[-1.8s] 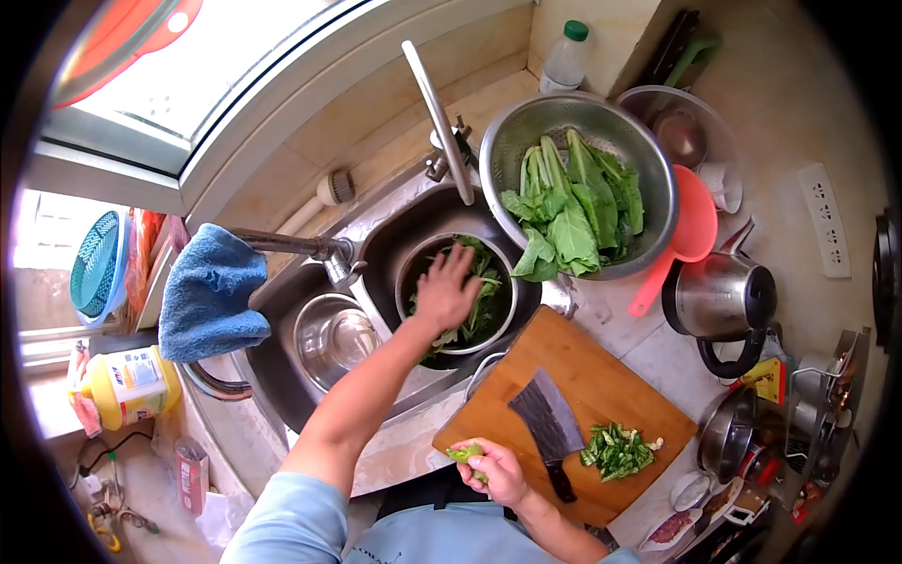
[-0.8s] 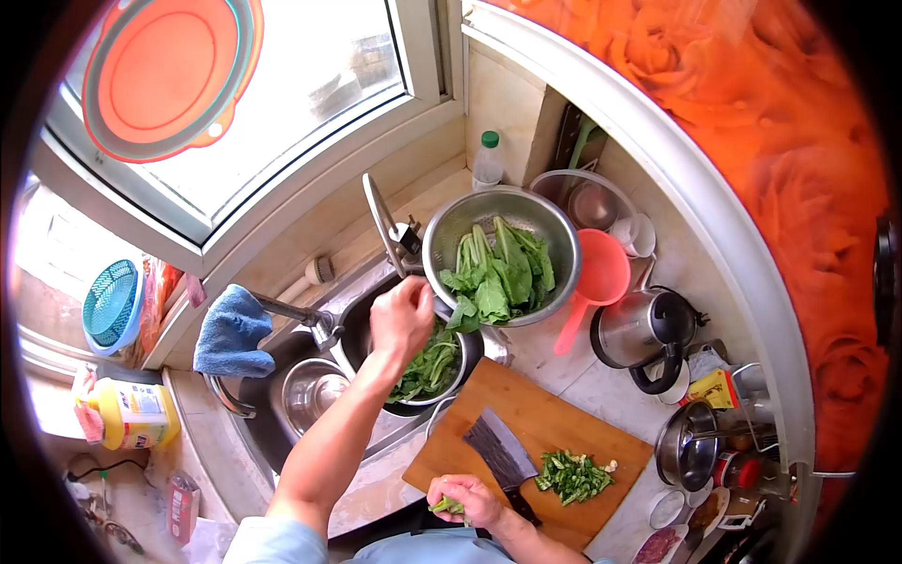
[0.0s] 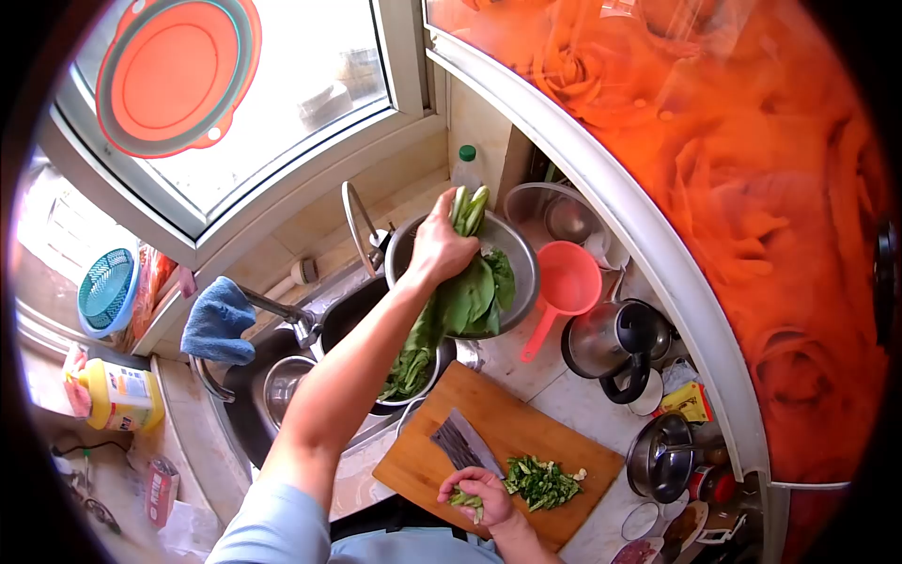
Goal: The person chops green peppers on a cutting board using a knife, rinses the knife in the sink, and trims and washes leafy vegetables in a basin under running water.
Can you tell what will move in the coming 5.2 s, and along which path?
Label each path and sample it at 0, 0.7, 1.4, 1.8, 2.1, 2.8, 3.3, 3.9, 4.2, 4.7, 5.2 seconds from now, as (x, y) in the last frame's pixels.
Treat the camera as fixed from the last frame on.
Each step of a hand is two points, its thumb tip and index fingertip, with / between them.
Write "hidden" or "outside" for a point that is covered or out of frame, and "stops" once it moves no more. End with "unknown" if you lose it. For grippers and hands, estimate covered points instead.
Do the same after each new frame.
bunch of leafy greens: (465, 275) (309, 475) (263, 483) (260, 482) (269, 495) (288, 464) (318, 497) (329, 548) outside (298, 509) (246, 455)
handful of green stem trimmings: (468, 501) (382, 492) (306, 474) (329, 503) (333, 514) (395, 548) outside outside hidden hidden hidden
left hand: (469, 241)/(453, 191) (317, 474)/(312, 411) (276, 480)/(265, 460) (291, 499)/(287, 487) (297, 504)/(291, 489) (278, 424)/(280, 418) (310, 456)/(321, 462) outside (299, 563)/(316, 545) (293, 476)/(298, 456) (249, 432)/(249, 424)
right hand: (465, 482)/(451, 479) (320, 435)/(337, 447) (280, 469)/(275, 459) (299, 489)/(309, 502) (309, 495)/(319, 511) (397, 528)/(382, 538) outside outside outside (304, 491)/(315, 474) (292, 416)/(303, 424)

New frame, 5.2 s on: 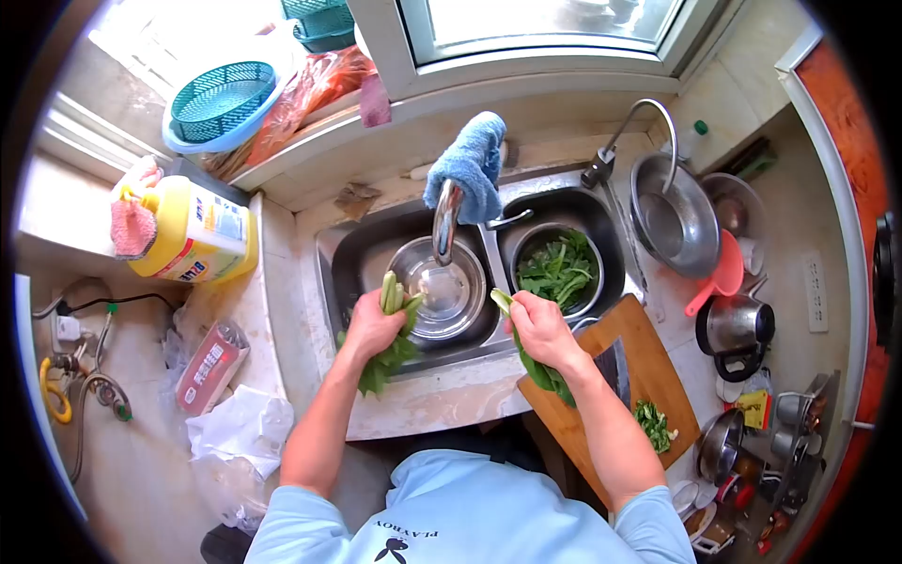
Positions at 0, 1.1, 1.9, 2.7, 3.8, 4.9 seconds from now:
bunch of leafy greens: (383, 338) (422, 349) (423, 338) (459, 361) (454, 333) (313, 360)
steel colander: (674, 216) (674, 216) (674, 216) (674, 216) (606, 275) (437, 325)
small bunch of green leaves: (537, 352) (504, 330) (536, 324) (543, 267) stops
left hand: (408, 310)/(407, 300) (435, 309)/(430, 299) (451, 308)/(447, 291) (458, 308)/(455, 300) (473, 300)/(467, 297) (306, 320)/(301, 310)
right hand: (512, 302)/(511, 314) (474, 304)/(474, 306) (498, 281)/(498, 286) (666, 266)/(635, 267) (644, 325)/(643, 341) (492, 321)/(494, 335)

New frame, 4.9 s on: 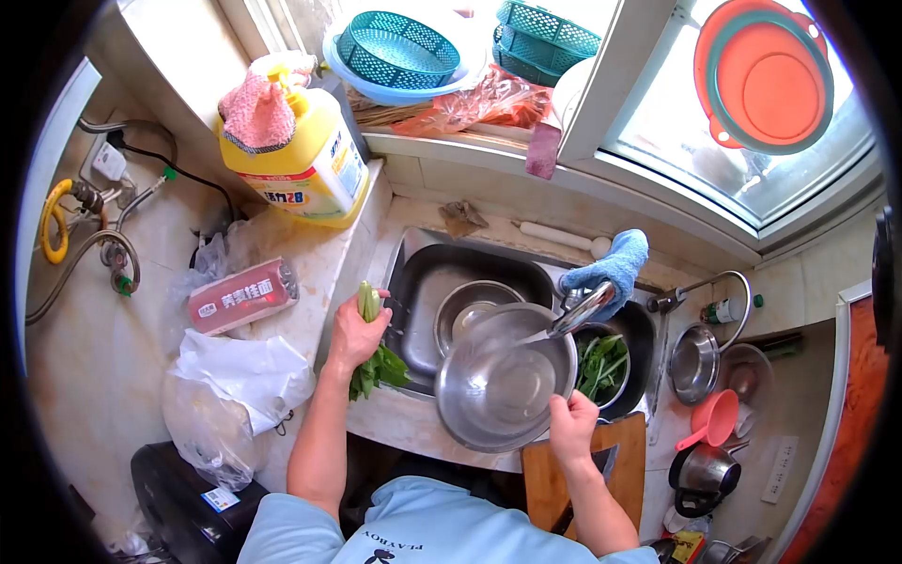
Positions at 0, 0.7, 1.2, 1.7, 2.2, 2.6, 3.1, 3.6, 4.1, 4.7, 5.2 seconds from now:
bunch of leafy greens: (374, 352) (355, 367) (388, 381) (419, 391) (429, 355) (402, 318) (415, 353) (424, 361) (501, 387) (467, 351) (539, 387)
steel colander: (506, 376) (464, 350) (383, 14) (410, 30) stops
empty steel bowl: (476, 317) (476, 317) (476, 317) (476, 317) (482, 328) (458, 269) (463, 334) (477, 332) stops
left hand: (387, 313)/(383, 300) (365, 320)/(361, 308) (402, 339)/(400, 325) (429, 351)/(428, 346) (449, 322)/(436, 319) (468, 312)/(466, 304) (447, 311)/(435, 312) (453, 317)/(436, 317) (516, 337)/(526, 332) (487, 333)/(484, 327) (554, 352)/(553, 347)
right hand: (556, 395)/(552, 406) (480, 396)/(482, 405) (455, 81)/(456, 94) (466, 74)/(423, 85) (523, 324)/(517, 328) (507, 313)/(496, 315) (589, 309)/(583, 317) (530, 366)/(529, 366) (530, 354)/(530, 344) (542, 357)/(545, 360) (568, 374)/(562, 380)

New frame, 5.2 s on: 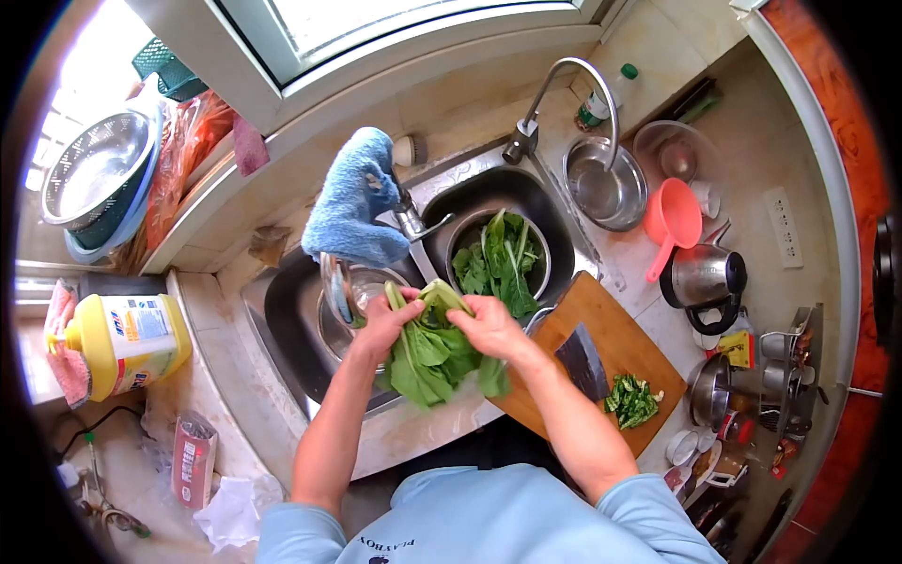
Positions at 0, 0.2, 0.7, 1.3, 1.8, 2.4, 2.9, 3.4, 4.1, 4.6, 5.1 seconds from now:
bunch of leafy greens: (434, 347) (399, 345) (483, 342) (427, 383) (393, 417) (448, 385) (436, 394) (416, 413) (449, 380) (417, 394) (392, 405)
left hand: (420, 304)/(419, 297) (416, 302)/(415, 295) (462, 301)/(451, 291) (416, 322)/(418, 314) (347, 328)/(380, 312) (361, 351)/(356, 342) (347, 353)/(342, 343) (373, 357)/(374, 359) (392, 326)/(403, 336) (338, 361)/(341, 369) (322, 381)/(321, 377)
right hand: (452, 314)/(456, 319) (485, 308)/(487, 320) (491, 302)/(487, 319) (423, 324)/(418, 313) (363, 340)/(364, 325) (412, 348)/(403, 343) (393, 361)/(392, 359) (391, 366)/(384, 361) (417, 344)/(411, 332) (378, 370)/(379, 365) (366, 379)/(369, 373)

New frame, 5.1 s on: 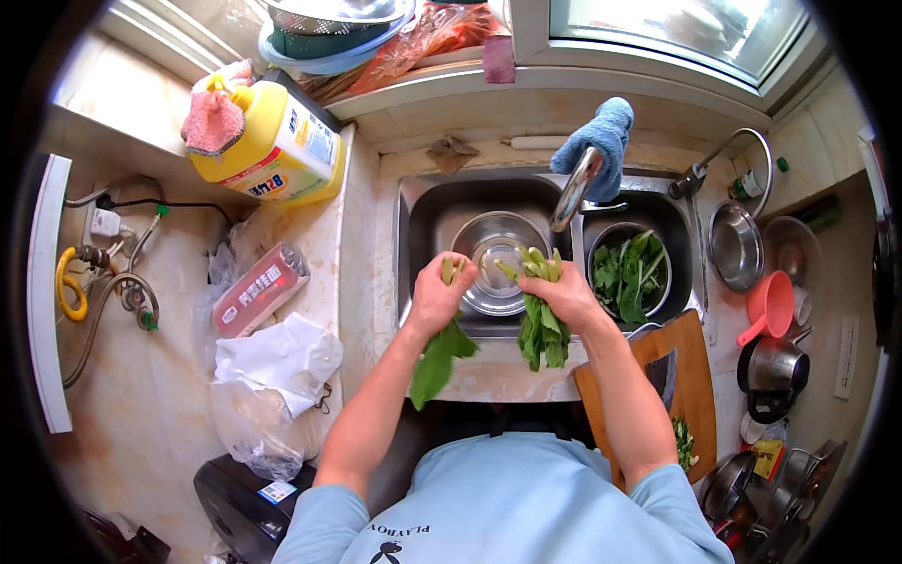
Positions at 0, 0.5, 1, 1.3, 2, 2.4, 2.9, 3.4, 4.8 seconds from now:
bunch of leafy greens: (541, 310) (505, 347) (498, 355) (497, 345) (554, 349) (624, 281) stops
small green leaf scrap: hidden (471, 297) (471, 302) (464, 295) (451, 280) (508, 328) (472, 320) (429, 310) (390, 346)
chrome faucet lever: (607, 207) (607, 207) (607, 207) (607, 207) hidden hidden (624, 197) hidden hidden
left hand: (476, 269)/(471, 268) (449, 287)/(462, 291) (451, 296)/(462, 297) (435, 294)/(446, 291) (425, 264)/(432, 260) (525, 304)/(521, 292) (523, 298)/(518, 297) (440, 274)/(443, 278) (391, 309)/(395, 312)
right hand: (523, 283)/(523, 282) (489, 311)/(487, 304) (490, 307)/(486, 305) (502, 290)/(497, 290) (558, 316)/(560, 303) (642, 262)/(663, 262) (614, 215)/(627, 189) (542, 258)/(555, 245) (539, 285)/(539, 287)

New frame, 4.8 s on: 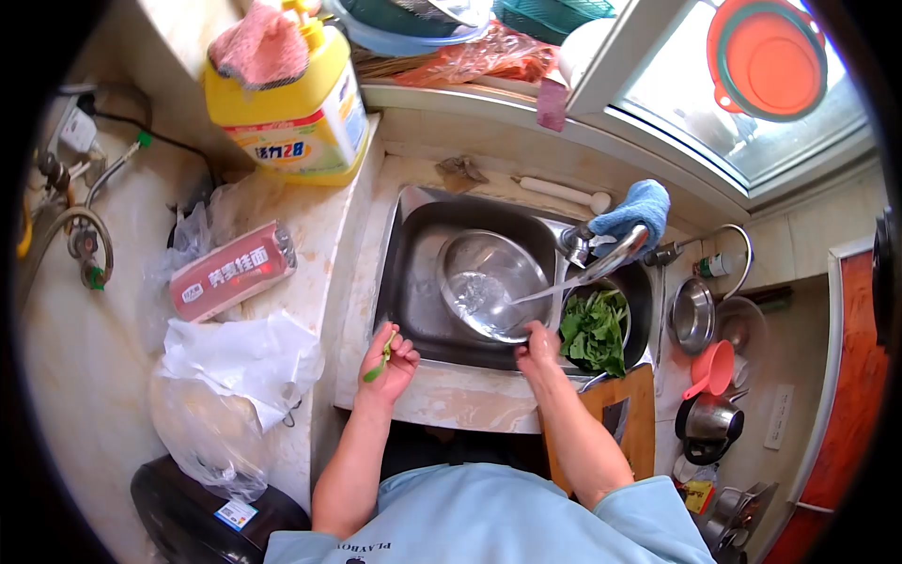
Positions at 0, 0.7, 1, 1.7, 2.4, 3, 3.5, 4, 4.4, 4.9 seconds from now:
empty steel bowl: (492, 285) (468, 287) (477, 308) (478, 402) hidden hidden hidden (478, 403) stops
small green leaf scrap: (379, 364) (421, 380) (445, 341) (519, 367) outside outside hidden hidden hidden hidden
left hand: (385, 324)/(391, 328) (428, 331)/(441, 338) (466, 290)/(474, 298) (557, 332)/(560, 339) outside outside outside outside (561, 252)/(559, 267) (576, 273)/(569, 280)
right hand: (525, 323)/(525, 325) (503, 310)/(502, 309) (518, 335)/(517, 338) (532, 425)/(529, 426) outside outside outside outside (541, 526)/(536, 521) (555, 432)/(570, 415)

